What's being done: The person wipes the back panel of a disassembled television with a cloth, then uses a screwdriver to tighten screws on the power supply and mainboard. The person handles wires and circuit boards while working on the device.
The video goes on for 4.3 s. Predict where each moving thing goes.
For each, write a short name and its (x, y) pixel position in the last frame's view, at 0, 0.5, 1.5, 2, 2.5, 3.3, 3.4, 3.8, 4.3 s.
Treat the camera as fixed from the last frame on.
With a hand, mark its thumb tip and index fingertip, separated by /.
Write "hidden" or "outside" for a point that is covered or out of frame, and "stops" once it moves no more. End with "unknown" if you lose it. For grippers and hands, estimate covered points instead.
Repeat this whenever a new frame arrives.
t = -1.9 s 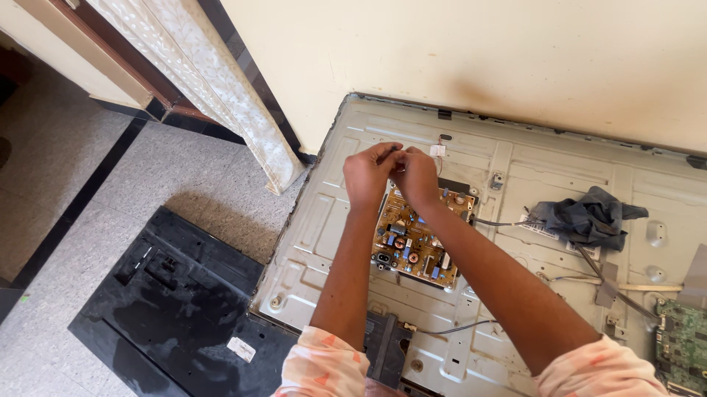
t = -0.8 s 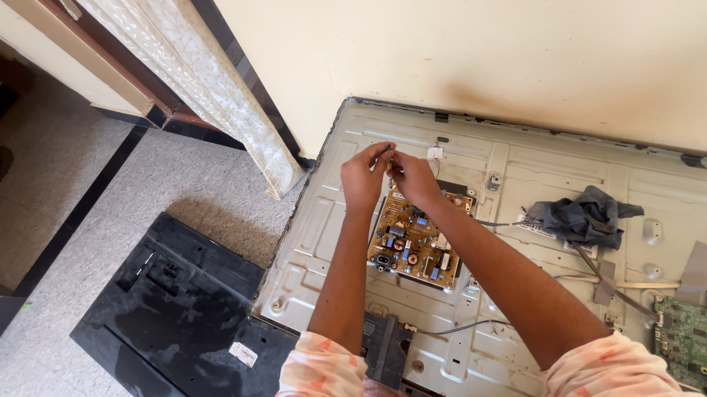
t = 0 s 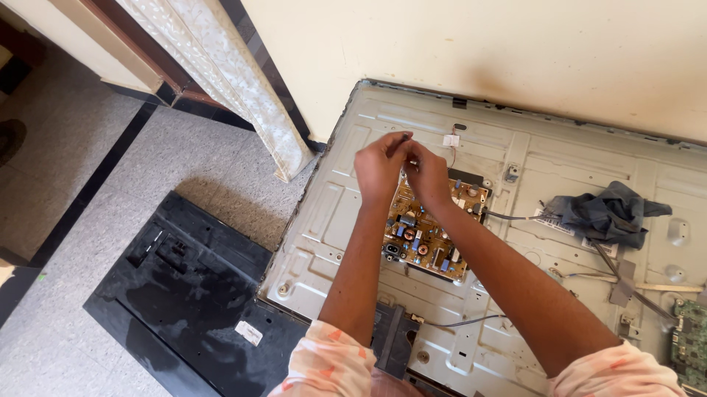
yellow-handled screwdriver: (404, 152) (405, 161) (441, 184) (496, 208) (484, 216) (487, 262) (484, 264) (482, 263) (477, 266)
left hand: (410, 143)/(408, 133) (404, 144)/(400, 134) (420, 175)/(414, 166) (484, 195)/(473, 186) (478, 205)/(470, 197) (475, 262)/(474, 239) (470, 267)/(472, 245) (474, 271)/(478, 254) (472, 271)/(475, 256)
right hand: (403, 159)/(403, 149) (414, 162)/(407, 148) outside outside outside (477, 275)/(476, 263) (477, 274)/(475, 262) (478, 281)/(475, 272) (474, 282)/(473, 275)

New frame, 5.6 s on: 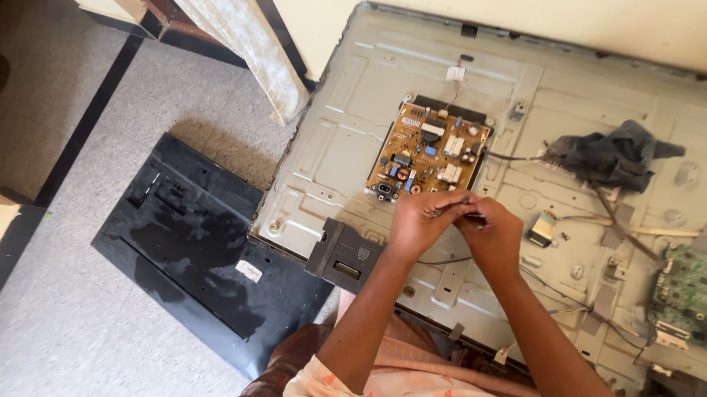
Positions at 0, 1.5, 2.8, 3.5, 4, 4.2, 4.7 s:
yellow-handled screwdriver: (467, 206) (465, 204) (470, 201) (472, 196) (482, 204) (470, 199) (480, 203)
left hand: (466, 207)/(471, 192) (471, 205)/(466, 196) (469, 203)/(470, 192) (477, 199)/(466, 187) (498, 210)/(487, 199) (491, 209)/(487, 195) (485, 209)/(493, 198)
right hand: (456, 217)/(461, 204) (456, 213)/(465, 205) (464, 215)/(462, 199) (464, 209)/(468, 196) (470, 212)/(474, 201) (466, 213)/(468, 201) (462, 215)/(469, 199)

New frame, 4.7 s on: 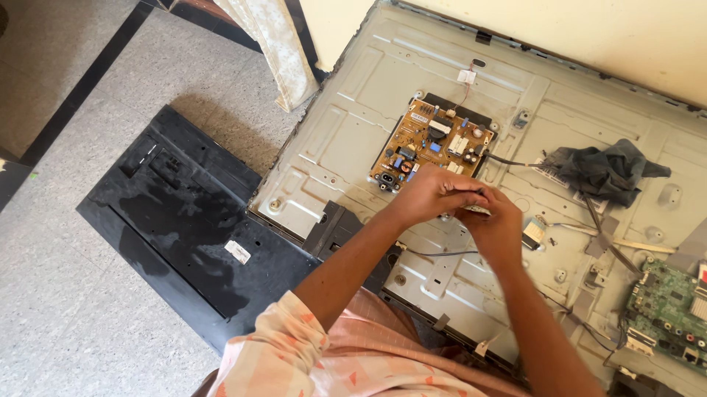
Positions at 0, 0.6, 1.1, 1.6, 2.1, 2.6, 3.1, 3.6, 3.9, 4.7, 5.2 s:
yellow-handled screwdriver: (474, 197) (480, 195) (418, 135) (383, 148) stops
left hand: (478, 202)/(487, 193) (485, 195)/(485, 184) (360, 145)/(360, 128) (356, 167)/(359, 153) (364, 150)/(369, 134) (366, 153)/(372, 135) (374, 151)/(377, 134) (373, 149)/(379, 132) (376, 150)/(381, 133) (375, 150)/(380, 133) (380, 153)/(382, 133)
right hand: (455, 209)/(463, 194) (461, 204)/(462, 193) (402, 145)/(398, 138) (375, 158)/(371, 153) (375, 162)/(382, 158) (375, 161)/(376, 153) (376, 165)/(380, 159) (377, 165)/(379, 161) (380, 166)/(382, 163) (378, 164)/(382, 161) (376, 160)/(379, 158)

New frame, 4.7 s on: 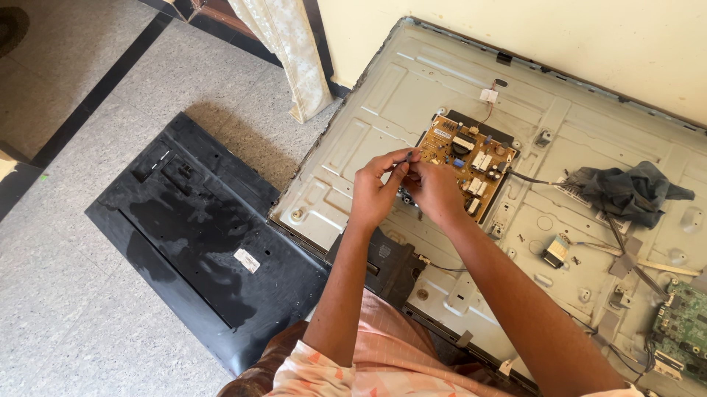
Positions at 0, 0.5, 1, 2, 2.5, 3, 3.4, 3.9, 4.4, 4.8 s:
yellow-handled screwdriver: (408, 163) (407, 163) (409, 168) (395, 162) (399, 159) (412, 168) (412, 167) (384, 168) (408, 162) (408, 164)
left hand: (406, 165)/(412, 148) (411, 167)/(413, 148) (407, 171)/(403, 159) (403, 172)/(420, 163) (405, 168)/(414, 162) (412, 171)/(418, 159) (410, 171)/(415, 164) (387, 164)/(381, 158) (408, 159)/(410, 139) (409, 153)/(412, 138)
right hand: (405, 179)/(408, 175) (402, 174)/(405, 172) (403, 179)/(409, 173) (395, 180)/(397, 166) (395, 181)/(398, 170) (405, 184)/(408, 175) (401, 188)/(404, 180) (383, 176)/(389, 170) (405, 174)/(398, 161) (406, 172)/(406, 162)

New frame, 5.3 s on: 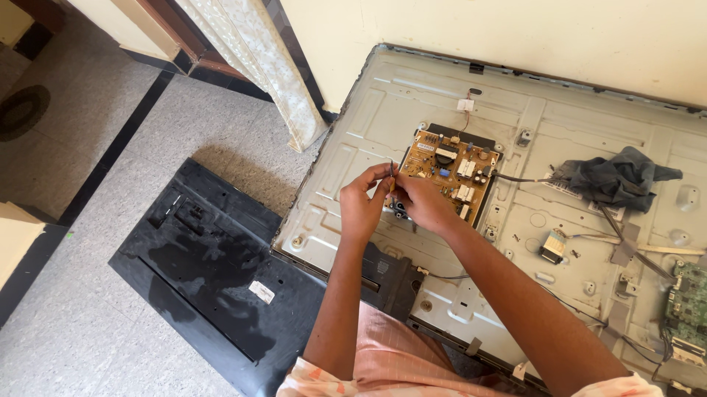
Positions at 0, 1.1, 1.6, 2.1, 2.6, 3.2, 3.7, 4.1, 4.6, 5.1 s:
yellow-handled screwdriver: (391, 184) (393, 184) (391, 182) (389, 178) (370, 189) outside outside outside outside outside
left hand: (389, 178)/(390, 164) (389, 184)/(392, 170) (390, 172)/(404, 163) (393, 175)/(395, 167) (366, 174)/(364, 170) (617, 303)/(617, 259) (639, 295)/(633, 254) (638, 294)/(634, 255) (637, 294)/(632, 257) outside
right hand: (393, 192)/(391, 184) (387, 195)/(393, 187) (385, 196)/(382, 181) (386, 197)/(389, 185) (378, 200)/(375, 194) outside outside outside outside (704, 258)/(706, 251)

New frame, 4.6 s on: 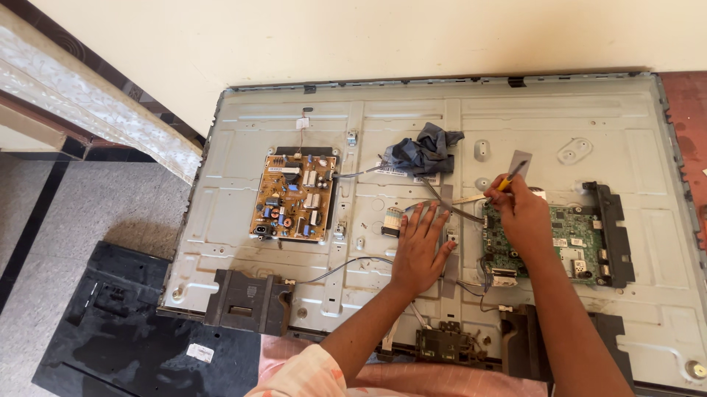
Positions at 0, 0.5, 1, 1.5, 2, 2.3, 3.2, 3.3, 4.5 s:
yellow-handled screwdriver: (505, 183) (506, 179) (496, 179) (489, 172) (507, 183) (498, 174) (501, 180) (504, 180) (476, 183)
left hand: (452, 242)/(444, 212) (507, 184)/(515, 163) (504, 175)/(503, 165) (509, 170)/(483, 168) (519, 184)/(516, 173) (514, 176)/(508, 156) (509, 180)/(515, 161) (508, 180)/(514, 162) (479, 174)/(468, 169)
right hand: (493, 188)/(495, 184) (496, 195)/(497, 188) (486, 185)/(498, 182) (490, 186)/(493, 171) (497, 192)/(503, 176) (494, 187)/(499, 177) (496, 193)/(502, 182) (497, 195)/(502, 183) (479, 208)/(484, 200)

